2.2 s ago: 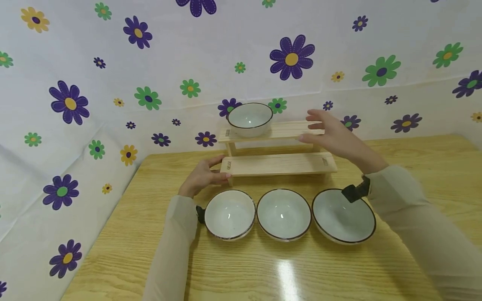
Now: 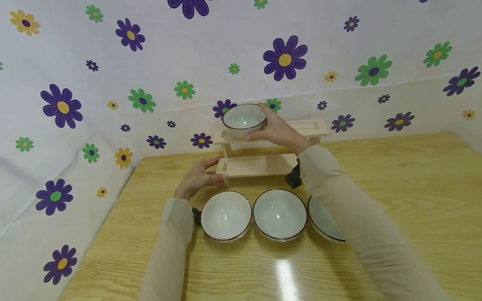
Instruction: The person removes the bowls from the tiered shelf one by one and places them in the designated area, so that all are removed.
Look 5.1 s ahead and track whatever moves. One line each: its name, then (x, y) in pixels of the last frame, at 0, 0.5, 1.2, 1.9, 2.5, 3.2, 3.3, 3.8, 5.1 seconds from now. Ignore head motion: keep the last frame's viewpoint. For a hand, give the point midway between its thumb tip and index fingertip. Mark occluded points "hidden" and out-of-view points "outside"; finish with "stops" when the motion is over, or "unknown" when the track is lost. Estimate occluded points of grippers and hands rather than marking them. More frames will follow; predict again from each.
white bowl with brown rim: (244, 120) (243, 120) (243, 120) (257, 111) (269, 111) (280, 112) (284, 113) (295, 115) (323, 124)
right hand: (250, 120) (249, 122) (251, 120) (266, 112) (277, 111) (288, 111) (291, 112) (301, 113) (330, 124)

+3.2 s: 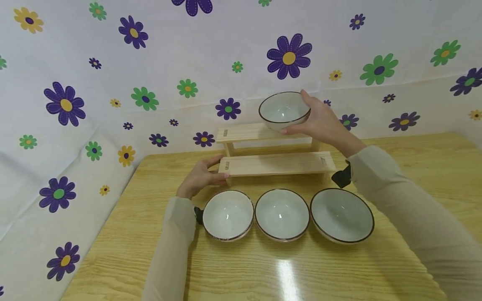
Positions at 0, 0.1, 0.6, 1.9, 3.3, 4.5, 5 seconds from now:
white bowl with brown rim: (284, 111) (287, 112) (298, 114) (327, 124) (357, 142) (378, 156) (384, 162)
right hand: (292, 111) (294, 112) (305, 112) (334, 124) (361, 143) (381, 156) (386, 163)

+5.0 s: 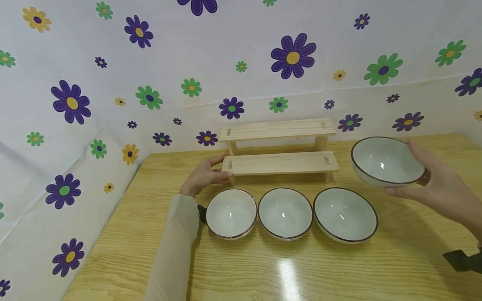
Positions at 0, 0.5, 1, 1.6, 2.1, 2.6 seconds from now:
white bowl with brown rim: (388, 162) (393, 170) (398, 181) (405, 190) (407, 198) (409, 208)
right hand: (389, 163) (398, 170) (403, 181) (411, 191) (416, 199) (418, 205)

